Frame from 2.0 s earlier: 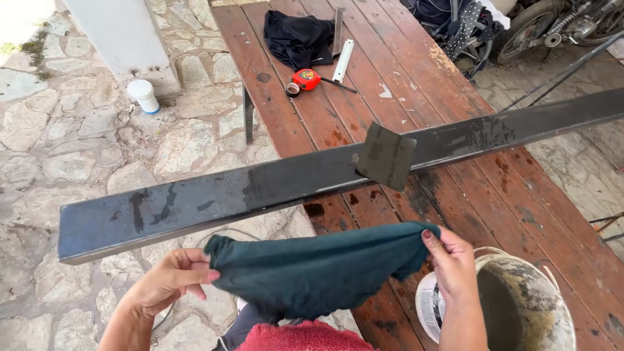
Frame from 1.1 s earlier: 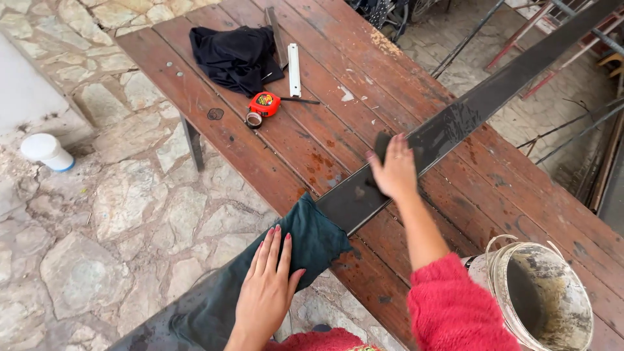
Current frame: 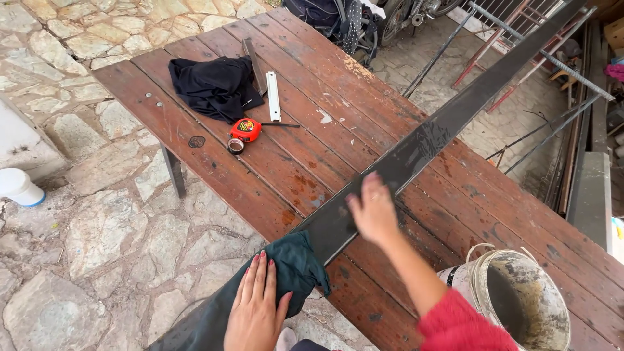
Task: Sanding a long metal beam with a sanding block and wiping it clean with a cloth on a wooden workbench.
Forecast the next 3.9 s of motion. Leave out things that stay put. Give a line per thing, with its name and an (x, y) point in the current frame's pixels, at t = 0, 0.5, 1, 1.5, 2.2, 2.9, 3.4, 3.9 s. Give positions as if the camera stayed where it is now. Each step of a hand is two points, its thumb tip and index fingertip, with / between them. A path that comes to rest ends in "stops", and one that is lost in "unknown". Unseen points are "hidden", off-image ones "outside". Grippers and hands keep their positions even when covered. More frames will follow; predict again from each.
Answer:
dark green cloth: (253, 297) (265, 281) (264, 288) (260, 289) (257, 304) (261, 301) (263, 287) (265, 277)
dark sandpaper sheet: (371, 198) (373, 189) (395, 179) (353, 223) (368, 212) (355, 229) (361, 203) (402, 171)
left hand: (295, 296)/(273, 260) (287, 292)/(267, 259) (285, 288)/(270, 258) (290, 289)/(273, 259) (297, 287)/(277, 260) (293, 290)/(274, 260) (288, 288)/(270, 259) (286, 284)/(268, 256)
right hand: (350, 196)/(368, 175) (349, 193)/(365, 167) (373, 175)/(386, 158) (330, 233)/(334, 201) (348, 219)/(348, 192) (340, 235)/(335, 204) (337, 218)/(344, 186) (366, 169)/(390, 155)

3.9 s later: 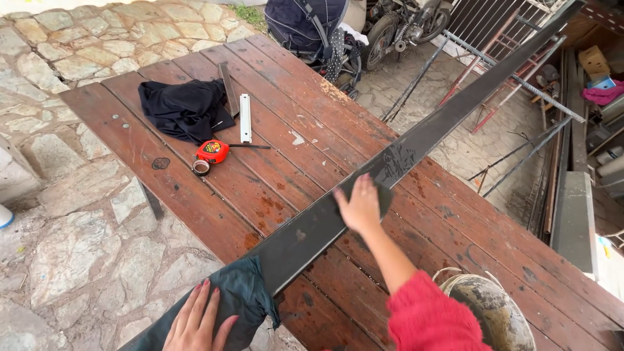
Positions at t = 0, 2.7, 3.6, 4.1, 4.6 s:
dark sandpaper sheet: (366, 198) (364, 207) (360, 207) (377, 194) (388, 185)
left hand: (239, 320)/(220, 289) (204, 327)/(202, 312) (223, 341)/(205, 311) (225, 342)/(208, 310) (228, 339)/(212, 306)
right hand: (328, 196)/(354, 181) (347, 222)/(349, 191) (345, 221)/(345, 190) (361, 200)/(364, 174) (363, 190)/(369, 171)

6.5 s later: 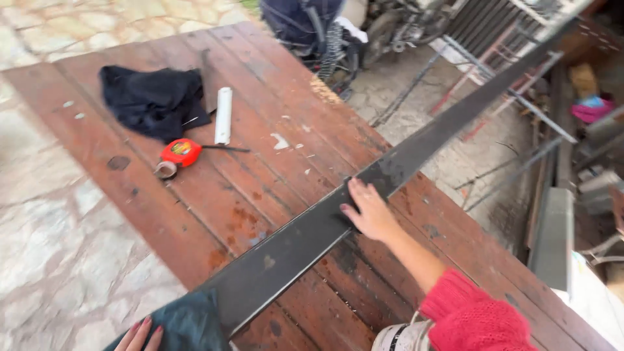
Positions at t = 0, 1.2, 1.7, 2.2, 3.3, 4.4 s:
dark sandpaper sheet: (363, 199) (315, 237) (310, 230) (270, 279) (309, 240) (326, 241)
right hand: (345, 201)/(353, 177) (280, 249)/(297, 212) (274, 245)/(295, 209) (242, 307)/(253, 251) (276, 257)/(288, 221) (287, 257)/(298, 224)

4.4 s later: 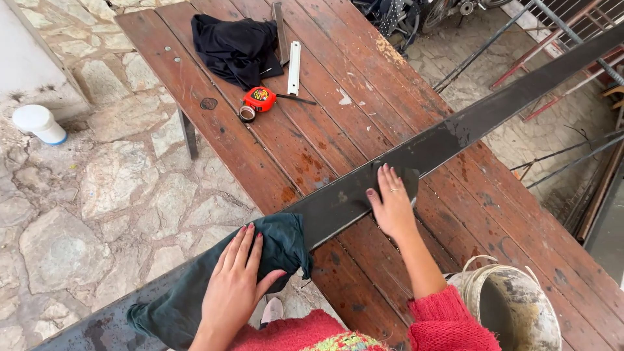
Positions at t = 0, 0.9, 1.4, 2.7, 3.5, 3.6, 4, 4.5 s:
dark green cloth: (224, 280) (230, 275) (229, 278) (232, 270) (237, 267) (235, 268) stops
dark sandpaper sheet: (395, 189) (370, 215) (391, 190) (382, 182) (339, 214) (377, 198) (362, 207) (380, 191)
right hand: (358, 198)/(369, 172) (349, 234)/(354, 200) (363, 190)/(376, 169) (351, 160)/(389, 155) (306, 202)/(341, 177) (341, 177)/(374, 165) (328, 188)/(363, 171) (344, 179)/(376, 161)

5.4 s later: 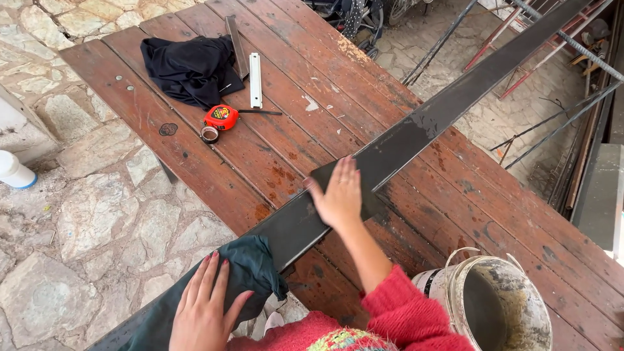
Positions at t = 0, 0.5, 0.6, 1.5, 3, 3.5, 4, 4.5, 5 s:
dark green cloth: (210, 297) (216, 293) (214, 293) (212, 295) (216, 287) (208, 295) (195, 314) (197, 322) (197, 324)
dark sandpaper sheet: (343, 192) (323, 211) (328, 221) (362, 204) (356, 177) (345, 183) (321, 220) (319, 249) (338, 222)
right hand: (304, 184)/(340, 162) (292, 202)/(319, 173) (298, 217)/(322, 185) (315, 213)/(340, 177) (329, 180)/(350, 151) (313, 179)/(340, 151) (303, 237)/(314, 192) (295, 279)/(298, 223) (299, 235)/(319, 191)

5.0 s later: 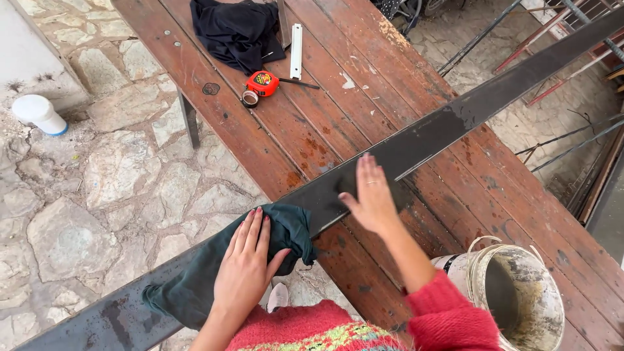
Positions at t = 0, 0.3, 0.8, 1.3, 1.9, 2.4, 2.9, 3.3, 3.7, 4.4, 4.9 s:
dark sandpaper sheet: (371, 193) (371, 197) (333, 234) (331, 234) (361, 209) (344, 222) (336, 220) (339, 223) (331, 214) (350, 184) (336, 200)
right hand: (334, 200)/(356, 162) (326, 216)/(346, 173) (302, 262)/(315, 201) (305, 265)/(316, 203) (318, 237)/(337, 185) (306, 250)/(326, 192) (303, 245)/(318, 189) (307, 246)/(324, 192) (298, 229)/(318, 178) (315, 182)/(345, 150) (300, 204)/(329, 163)

